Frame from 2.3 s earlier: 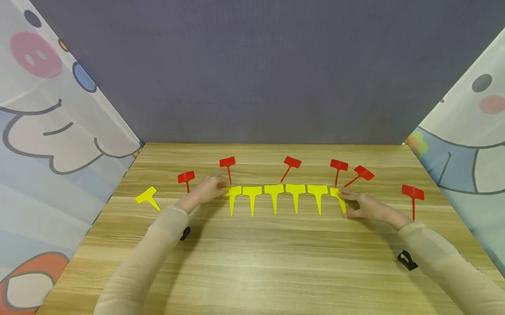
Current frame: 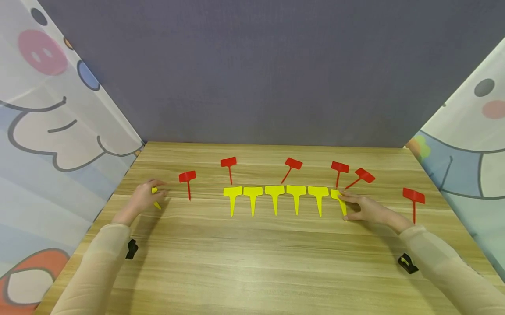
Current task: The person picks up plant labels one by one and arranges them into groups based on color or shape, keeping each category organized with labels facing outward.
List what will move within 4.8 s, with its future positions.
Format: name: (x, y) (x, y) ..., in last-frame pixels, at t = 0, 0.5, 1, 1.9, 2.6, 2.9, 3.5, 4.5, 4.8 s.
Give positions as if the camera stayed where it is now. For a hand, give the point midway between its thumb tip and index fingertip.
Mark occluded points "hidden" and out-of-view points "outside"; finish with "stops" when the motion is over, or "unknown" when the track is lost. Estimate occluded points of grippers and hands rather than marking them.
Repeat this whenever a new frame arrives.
yellow T-shaped plant label: (153, 192) (153, 192) (150, 194) (151, 194) (151, 193) (151, 193) (151, 193) (170, 190) (181, 188)
left hand: (159, 190) (150, 190) (147, 191) (146, 192) (146, 192) (146, 192) (146, 192) (166, 187) (177, 185)

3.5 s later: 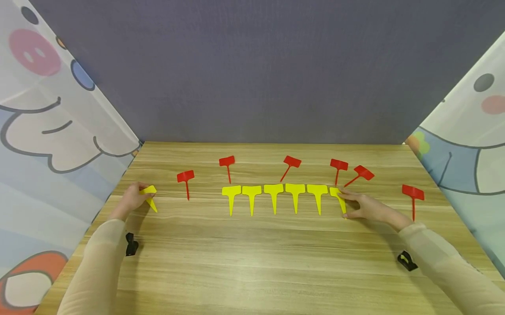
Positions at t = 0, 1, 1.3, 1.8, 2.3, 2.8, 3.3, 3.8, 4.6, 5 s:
yellow T-shaped plant label: (148, 194) (167, 192) (178, 189) (194, 188) (203, 190) (207, 193) (209, 195) stops
left hand: (143, 193) (164, 187) (175, 185) (193, 184) (203, 187) (208, 191) (211, 192) stops

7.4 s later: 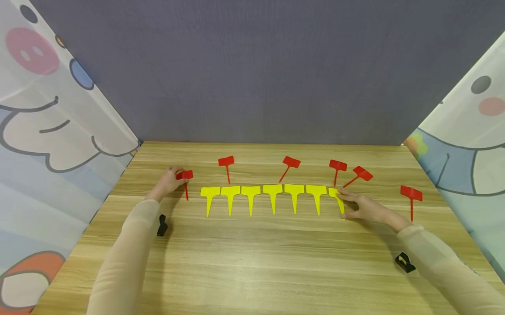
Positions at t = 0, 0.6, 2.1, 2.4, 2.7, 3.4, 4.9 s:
red thin-stemmed plant label: (185, 179) (185, 178) (182, 182) (183, 184) (183, 186) (192, 194) (214, 221)
left hand: (179, 175) (179, 176) (174, 179) (174, 180) (175, 182) (186, 190) (209, 216)

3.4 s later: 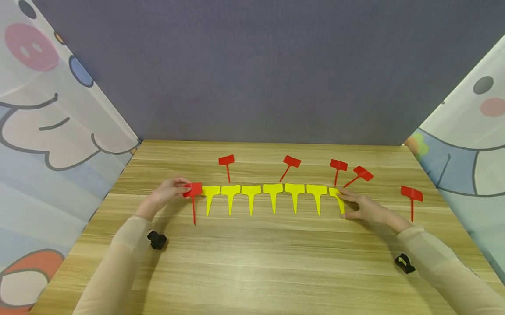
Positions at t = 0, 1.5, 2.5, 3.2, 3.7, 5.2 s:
red thin-stemmed plant label: (193, 193) (214, 221) (215, 226) stops
left hand: (186, 189) (209, 215) (211, 222) (209, 222) (212, 216) (220, 170)

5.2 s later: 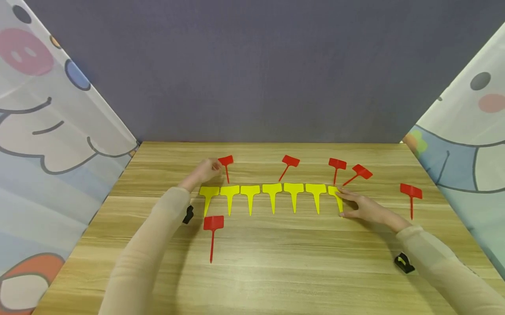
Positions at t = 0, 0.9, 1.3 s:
left hand: (218, 171) (221, 161) (222, 160)

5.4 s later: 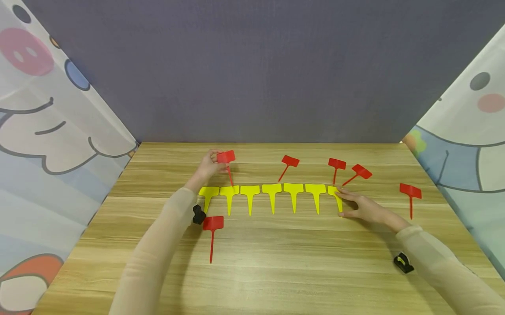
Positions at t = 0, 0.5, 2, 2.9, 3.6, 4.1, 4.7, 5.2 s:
red thin-stemmed plant label: (226, 161) (231, 169) (236, 200) (237, 217) (237, 222) (238, 224) stops
left hand: (222, 159) (226, 167) (233, 195) (234, 213) (235, 219) stops

